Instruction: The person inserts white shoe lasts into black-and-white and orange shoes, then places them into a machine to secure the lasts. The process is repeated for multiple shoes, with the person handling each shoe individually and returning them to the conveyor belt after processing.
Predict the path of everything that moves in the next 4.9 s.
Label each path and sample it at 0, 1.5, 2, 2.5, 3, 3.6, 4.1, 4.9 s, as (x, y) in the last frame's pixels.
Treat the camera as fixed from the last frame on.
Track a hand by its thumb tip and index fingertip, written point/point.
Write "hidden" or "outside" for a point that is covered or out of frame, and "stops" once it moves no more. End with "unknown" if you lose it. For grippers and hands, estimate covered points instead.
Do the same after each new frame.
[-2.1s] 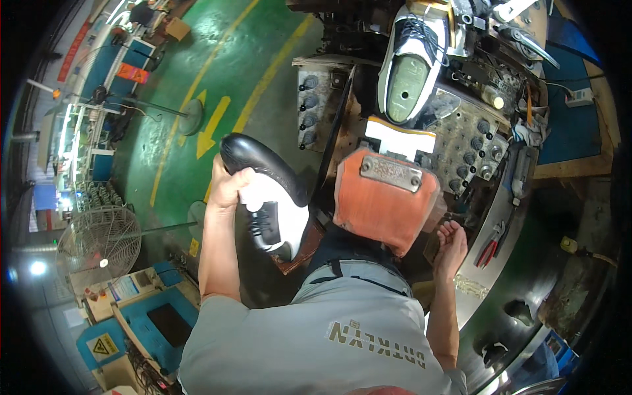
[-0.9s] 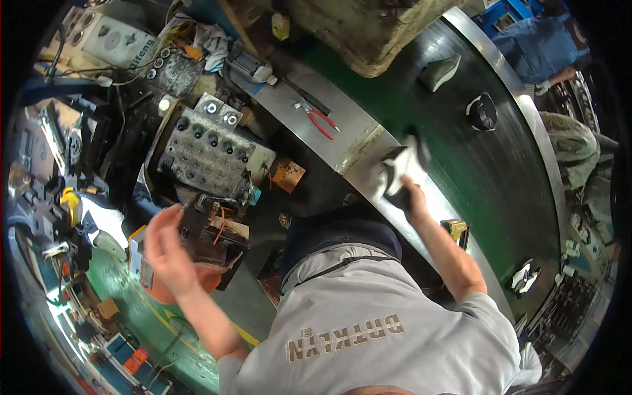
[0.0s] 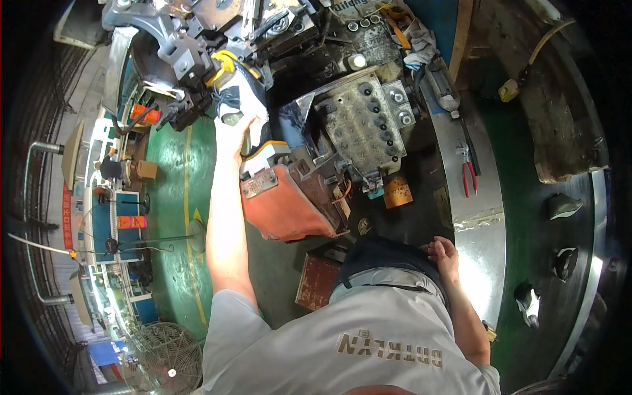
black-and-white lace-up shoe: (242, 104) (306, 185) (478, 238) (514, 340) (529, 344) stops
black-and-white lace-up shoe: (564, 264) (564, 264) (564, 264) (564, 264) (564, 264) (528, 278) (516, 242) (522, 243)
pale green shoe last: (564, 206) (564, 206) (564, 206) (564, 206) (564, 206) (564, 206) (560, 218) (539, 263)
left hand: (253, 117)/(225, 113) (279, 235)/(340, 190) (435, 245)/(439, 235) (465, 265)/(465, 259) (487, 260)/(487, 254) (522, 275)/(533, 249) (507, 250)/(500, 237) (499, 239)/(499, 246)
right hand: (437, 242)/(434, 238) (417, 236)/(415, 223) (457, 264)/(465, 241) (512, 341)/(510, 335) (528, 290)/(529, 286) (533, 261)/(533, 263) (551, 215)/(548, 228) (547, 256)/(556, 254)

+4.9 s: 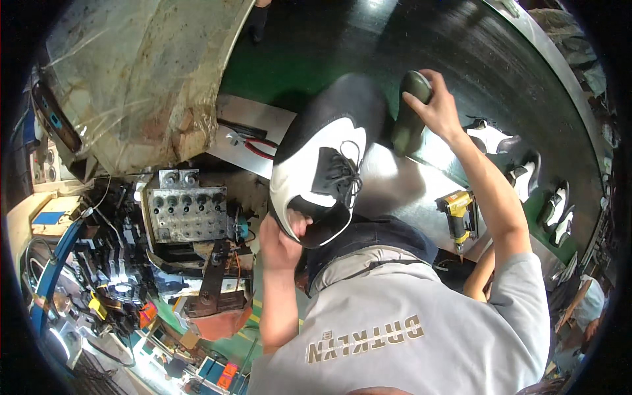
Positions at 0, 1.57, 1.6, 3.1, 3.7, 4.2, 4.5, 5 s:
black-and-white lace-up shoe: (326, 163) (345, 221) (337, 224) (138, 299) (135, 294) (137, 291) (137, 290) (134, 297)
pale green shoe last: (411, 111) (340, 284) (333, 287) (152, 321) (149, 313) (151, 309) (152, 309) (149, 316)
left hand: (271, 220)/(288, 216) (307, 230)/(322, 226) (301, 229)/(315, 225) (141, 304)/(140, 296) (139, 299)/(137, 290) (141, 294)/(139, 285) (143, 293)/(141, 287) (150, 298)/(150, 283)
right hand: (409, 94)/(423, 72) (356, 134)/(349, 136) (345, 138)/(338, 140) (127, 277)/(131, 282) (126, 271)/(130, 275) (130, 267)/(132, 272) (133, 264)/(134, 270) (126, 275)/(132, 282)

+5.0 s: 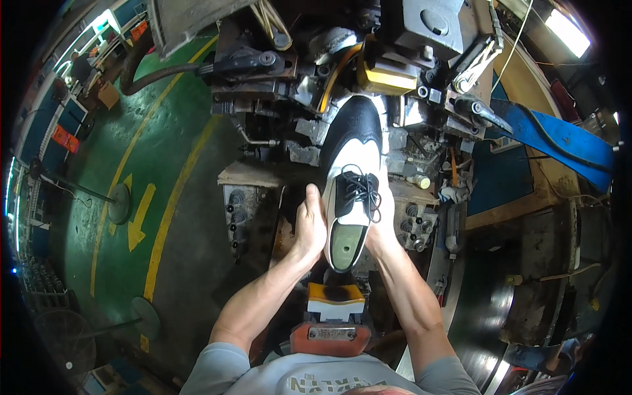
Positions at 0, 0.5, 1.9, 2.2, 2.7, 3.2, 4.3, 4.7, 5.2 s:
black-and-white lace-up shoe: (353, 183) (353, 186) (354, 199) (354, 199) (354, 199) (354, 199) (376, 204) (371, 203) (364, 192)
pale green shoe last: (346, 245) (352, 249) (354, 246) (354, 246) (354, 246) (354, 246) (354, 223) (352, 223) (350, 214)
left hand: (309, 188)/(336, 195) (245, 204)/(245, 196) (259, 251)/(259, 244) (255, 251)/(260, 246) (245, 251)/(256, 245) (284, 232)/(288, 209) (360, 220)/(315, 163) (359, 218)/(317, 170) (355, 212)/(319, 164)
right hand: (384, 168)/(358, 166) (393, 193)/(375, 188) (394, 286)/(387, 284) (371, 312)/(365, 308) (369, 320)/(364, 319) (391, 337)/(385, 335) (393, 342)/(387, 341) stops

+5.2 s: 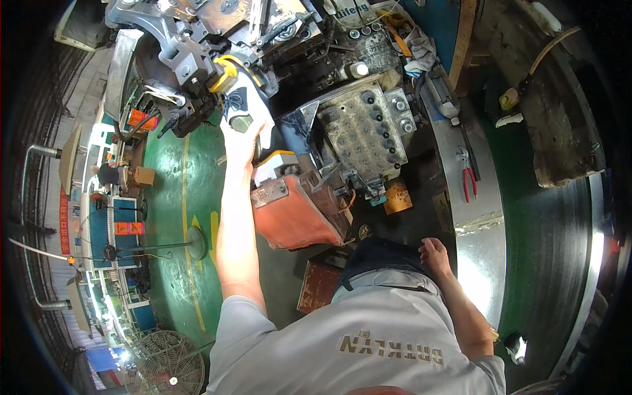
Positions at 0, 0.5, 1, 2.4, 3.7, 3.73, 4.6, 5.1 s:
black-and-white lace-up shoe: (247, 107) (247, 142) (338, 189) (534, 291) stops
pale green shoe last: (241, 123) (258, 157) (359, 203) hidden hidden hidden hidden hidden
left hand: (265, 122)/(233, 112) (229, 171)/(261, 135) (335, 214)/(373, 201) (343, 185)/(341, 165) (308, 174)/(299, 173) stops
right hand: (425, 240)/(423, 241) (429, 244)/(426, 245) (427, 232)/(423, 225) (453, 247)/(445, 247) (406, 274)/(404, 270) stops

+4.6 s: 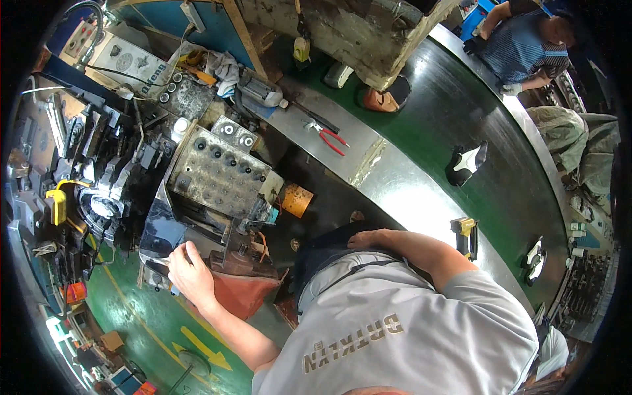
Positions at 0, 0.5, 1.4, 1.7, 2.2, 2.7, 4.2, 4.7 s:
orange patent loafer: (385, 96) (385, 96) (385, 96) (385, 96) (385, 96) (385, 96) (385, 96) (381, 149)
left hand: (189, 245)/(186, 247) (189, 245)/(185, 247) (189, 245)/(185, 248) (189, 244)/(186, 247) (189, 245)/(186, 247) (188, 245)/(185, 248) (374, 185)/(372, 185) (383, 150)/(374, 137)
right hand: (349, 247)/(349, 246) (349, 247)/(349, 246) (350, 248)/(348, 248) (352, 249)/(350, 247) (350, 248)/(350, 246) (351, 248)/(352, 246) (394, 137)/(393, 130) (389, 130)/(393, 129)

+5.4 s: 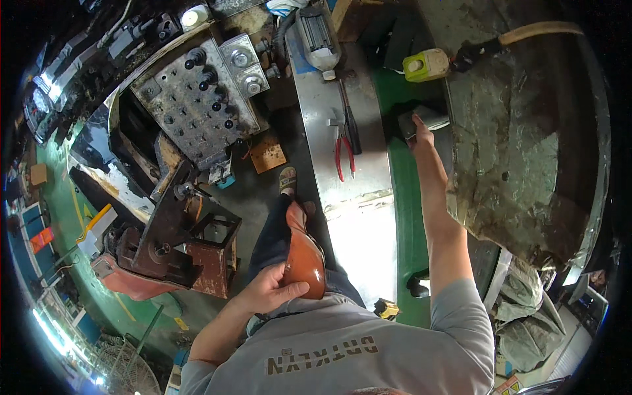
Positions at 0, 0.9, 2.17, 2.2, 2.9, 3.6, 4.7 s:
orange patent loafer: (303, 257) (292, 254) (399, 264) (397, 265) (372, 279) (196, 248) (73, 118)
pale green shoe last: (423, 121) (432, 240) (363, 276) (363, 277) (343, 327) (208, 340) (89, 180)
left hand: (305, 287)/(312, 270) (308, 277)/(297, 271) (364, 245)/(374, 242) (363, 245)/(372, 242) (372, 285)/(374, 274) (139, 275)/(159, 277) (37, 153)/(42, 142)
right hand: (413, 113)/(412, 122) (442, 237)/(454, 230) (457, 285)/(451, 264) (456, 285)/(450, 264) (435, 256)/(422, 249) (188, 182)/(167, 177) (55, 104)/(57, 108)

